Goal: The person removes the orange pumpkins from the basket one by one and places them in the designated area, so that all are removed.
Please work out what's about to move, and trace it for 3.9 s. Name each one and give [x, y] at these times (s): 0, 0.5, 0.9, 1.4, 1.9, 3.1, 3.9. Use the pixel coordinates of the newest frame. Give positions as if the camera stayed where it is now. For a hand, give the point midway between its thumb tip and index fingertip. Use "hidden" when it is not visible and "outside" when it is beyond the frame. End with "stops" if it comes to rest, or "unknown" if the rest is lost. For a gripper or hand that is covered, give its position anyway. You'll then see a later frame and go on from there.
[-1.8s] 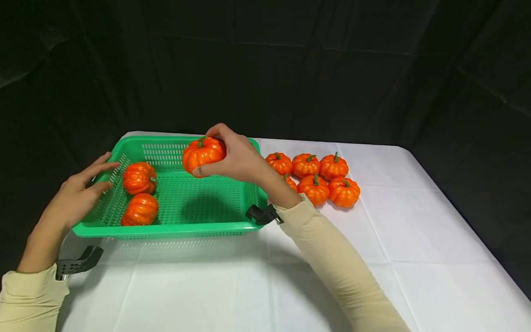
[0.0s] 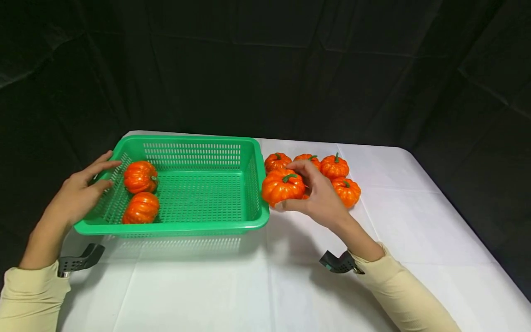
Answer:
orange toy pumpkin: [283, 188] [289, 203] [290, 214] [288, 219] [287, 218] [285, 219] hidden
right hand: [291, 185] [299, 198] [300, 211] [297, 216] [295, 215] [227, 165] unknown

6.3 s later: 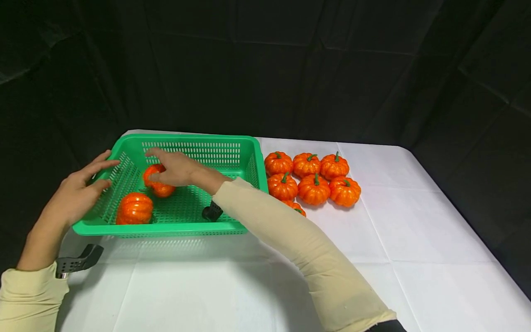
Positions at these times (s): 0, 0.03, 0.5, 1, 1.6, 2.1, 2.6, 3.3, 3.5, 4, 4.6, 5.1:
orange toy pumpkin: [160, 181] [161, 181] [166, 186] [164, 181] [177, 166] [193, 159] [217, 165] [262, 175] [272, 180] [291, 192] [310, 200] [319, 203]
right hand: [164, 170] [163, 170] [174, 183] [176, 179] [188, 167] [200, 161] [222, 163] [264, 172] [274, 177] [293, 190] [310, 198] [322, 200]

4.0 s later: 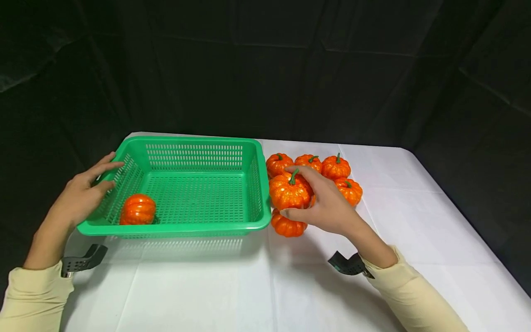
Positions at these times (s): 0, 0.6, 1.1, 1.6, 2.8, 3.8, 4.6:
orange toy pumpkin: [291, 193] [310, 201] [319, 204] [327, 209] [325, 219] stops
right hand: [293, 190] [311, 199] [322, 200] [330, 206] [326, 207] [220, 178] [169, 186]

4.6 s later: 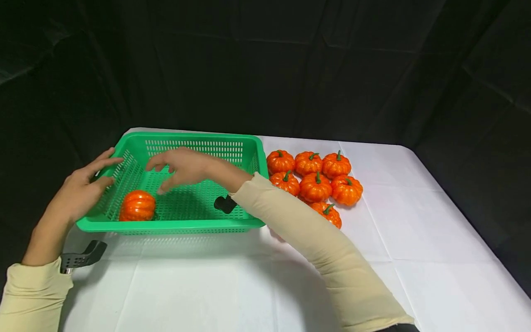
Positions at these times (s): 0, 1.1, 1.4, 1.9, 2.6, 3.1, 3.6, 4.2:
orange toy pumpkin: [138, 207] [146, 207] [155, 204] [166, 197] [171, 187] [182, 166] [195, 153] [211, 152]
right hand: [169, 183] [162, 203] [172, 201] [179, 195] [185, 185] [193, 166] [205, 153] [219, 151]

